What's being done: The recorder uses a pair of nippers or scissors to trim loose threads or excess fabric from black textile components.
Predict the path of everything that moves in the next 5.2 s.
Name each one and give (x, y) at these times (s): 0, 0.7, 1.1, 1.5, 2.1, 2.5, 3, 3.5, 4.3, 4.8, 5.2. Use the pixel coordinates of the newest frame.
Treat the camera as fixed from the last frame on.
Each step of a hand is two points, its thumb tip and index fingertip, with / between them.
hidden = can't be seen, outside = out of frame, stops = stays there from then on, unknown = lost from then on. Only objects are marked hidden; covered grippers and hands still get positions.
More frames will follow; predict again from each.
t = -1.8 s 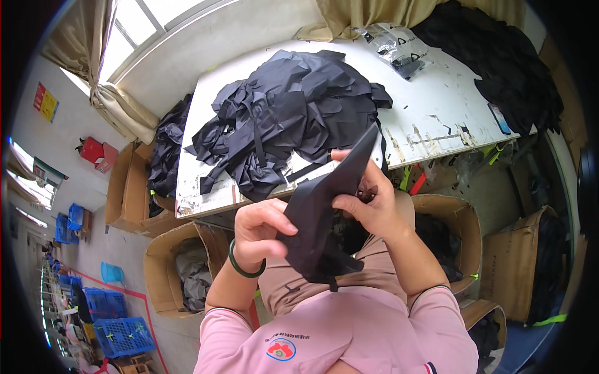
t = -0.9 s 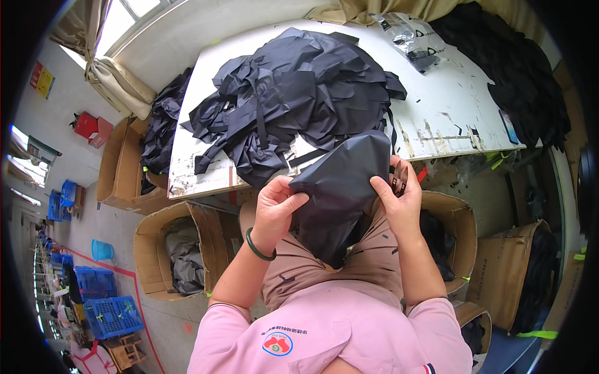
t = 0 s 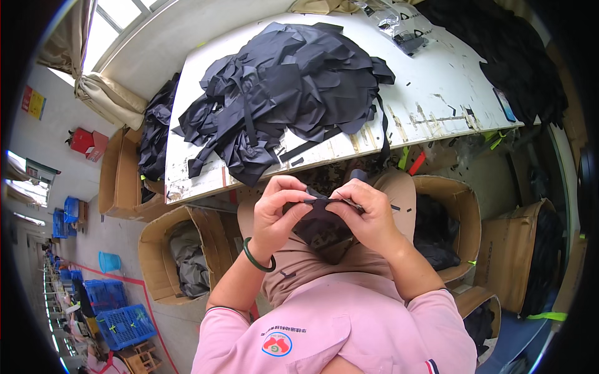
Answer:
black fabric piece with strap: (324, 223) (335, 229) (337, 229) (327, 221) (329, 203) (329, 202) (332, 217) (328, 234) (329, 252) (329, 261) (325, 261)
metal thread snips: (350, 203) (353, 202) (359, 189) (352, 204) (332, 217) (334, 217) (344, 217) (342, 226) (347, 239) (341, 248) (337, 249)
left hand: (308, 208)/(310, 198) (327, 227)/(331, 214) (328, 228)/(331, 219) (316, 214)/(314, 210) (318, 220)/(317, 214) (319, 221)/(319, 216) (320, 227)/(322, 221) (321, 238)/(324, 234) (313, 250)/(318, 248) (312, 258)/(315, 258) (313, 260)/(313, 259)
right hand: (333, 206)/(337, 197) (337, 211)/(344, 206) (336, 209)/(338, 197) (343, 214)/(347, 210) (322, 234)/(334, 225) (323, 232)/(337, 225) (335, 230)/(347, 228) (338, 242)/(355, 230) (346, 255)/(360, 242) (340, 263)/(352, 246) (337, 265)/(349, 248)

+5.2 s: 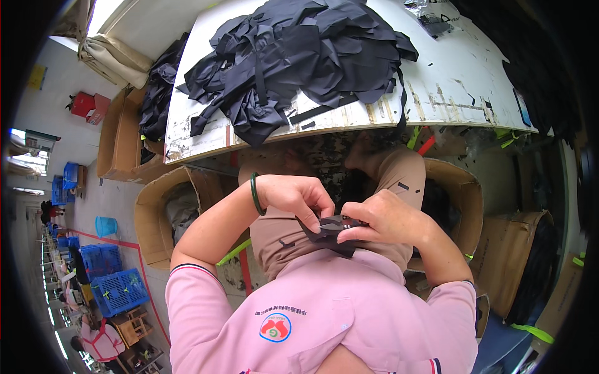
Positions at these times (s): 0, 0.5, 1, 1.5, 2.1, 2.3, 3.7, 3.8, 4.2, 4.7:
black fabric piece with strap: (330, 236) (326, 225) (327, 220) (324, 203) (333, 208) (332, 209) (439, 198) hidden hidden hidden
black fabric piece with strap: hidden hidden hidden hidden hidden hidden (270, 114) (281, 105) (240, 47) (339, 13)
metal thread snips: (344, 223) (371, 192) (371, 175) (361, 189) (349, 197) (346, 196) hidden hidden (495, 184) (447, 134)
left hand: (317, 233)/(318, 232) (337, 210)/(343, 206) (347, 203)/(351, 196) (317, 188)/(320, 184) (327, 198)/(333, 192) (328, 199)/(334, 193) (272, 117)/(281, 106) (277, 114)/(284, 108) (228, 25)/(219, 26) outside/(266, 6)
right hand: (343, 241)/(357, 224) (364, 207)/(378, 200) (359, 186)/(365, 185) (346, 199)/(362, 191) (341, 213)/(358, 202) (339, 213)/(357, 202) (508, 239)/(508, 241) (493, 246)/(496, 252) (500, 175)/(495, 178) (428, 122)/(431, 86)

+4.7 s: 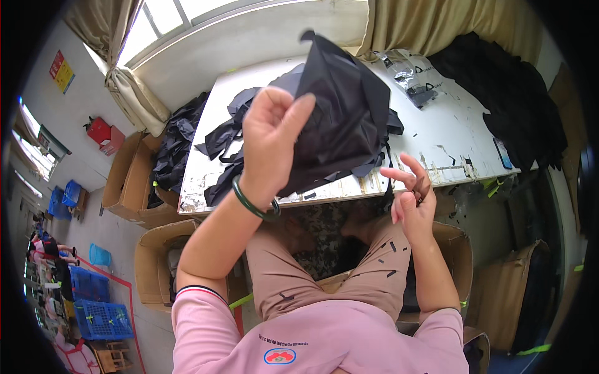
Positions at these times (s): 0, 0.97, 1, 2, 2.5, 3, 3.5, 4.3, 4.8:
black fabric piece with strap: (337, 117) (337, 219) (337, 219) (329, 252) (336, 252) (340, 258) (327, 231) stops
metal thread snips: (416, 195) (400, 204) (402, 204) (359, 231) (362, 231) (358, 221) (341, 241) (333, 243) (335, 243)
left hand: (307, 100)/(291, 108) (314, 227)/(295, 196) (315, 227)/(295, 195) (322, 234)/(329, 230) (335, 249)/(339, 237) (336, 251)/(337, 247) (322, 236)/(320, 232) (321, 239)/(319, 235) (325, 243)/(322, 238)
right hand: (400, 189)/(404, 159) (381, 206)/(384, 194) (383, 205)/(387, 193) (340, 240)/(344, 231) (345, 236)/(352, 233) (341, 235)/(341, 225) (336, 252)/(338, 254) (325, 254)/(332, 259) (323, 254)/(336, 251)

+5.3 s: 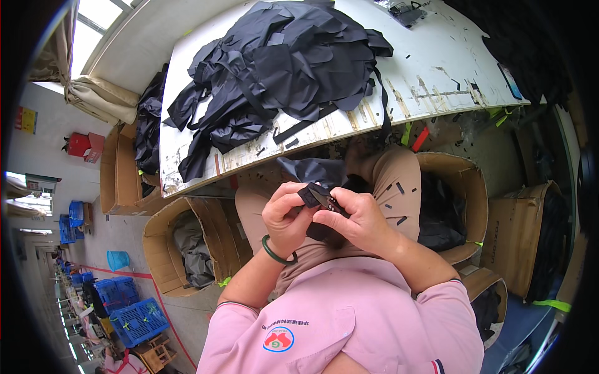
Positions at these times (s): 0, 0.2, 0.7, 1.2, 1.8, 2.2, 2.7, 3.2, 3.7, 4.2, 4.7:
black fabric piece with strap: (316, 185) (318, 188) (318, 188) (324, 194) (318, 203) (320, 202) (323, 200) (323, 204) (325, 214) (332, 236) (329, 253)
metal thread snips: (330, 204) (335, 205) (330, 206) (335, 206) (344, 208) (342, 208) (345, 207) (344, 209) (344, 218) (353, 222) (347, 237)
left hand: (317, 203)/(313, 200) (319, 206)/(315, 202) (315, 204)/(313, 200) (315, 210)/(315, 204) (320, 217)/(320, 211) (321, 219)/(317, 212) (321, 218)/(319, 213) (320, 223)/(318, 216) (318, 229)/(320, 221) (312, 243)/(316, 235) (314, 252)/(319, 249)
right hand: (316, 219)/(330, 212) (319, 217)/(328, 213) (322, 222)/(334, 228) (324, 224)/(343, 216) (337, 227)/(354, 211) (337, 226)/(356, 209) (339, 222)/(358, 208) (339, 226)/(359, 212) (340, 235)/(357, 219) (351, 244)/(366, 226) (349, 258)/(361, 236)

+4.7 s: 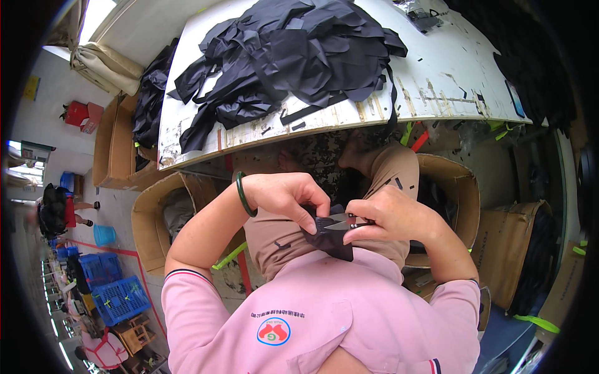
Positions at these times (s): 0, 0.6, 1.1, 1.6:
black fabric piece with strap: (329, 236) (330, 240) (328, 197) (334, 188)
metal thread snips: (348, 222) (343, 227) (354, 201) (350, 197)
left hand: (314, 233)/(320, 231) (316, 239)/(320, 236) (328, 192)/(331, 185) (330, 203)/(333, 194)
right hand: (349, 242)/(362, 222) (344, 243)/(359, 224) (346, 217)/(365, 203) (343, 218)/(363, 203)

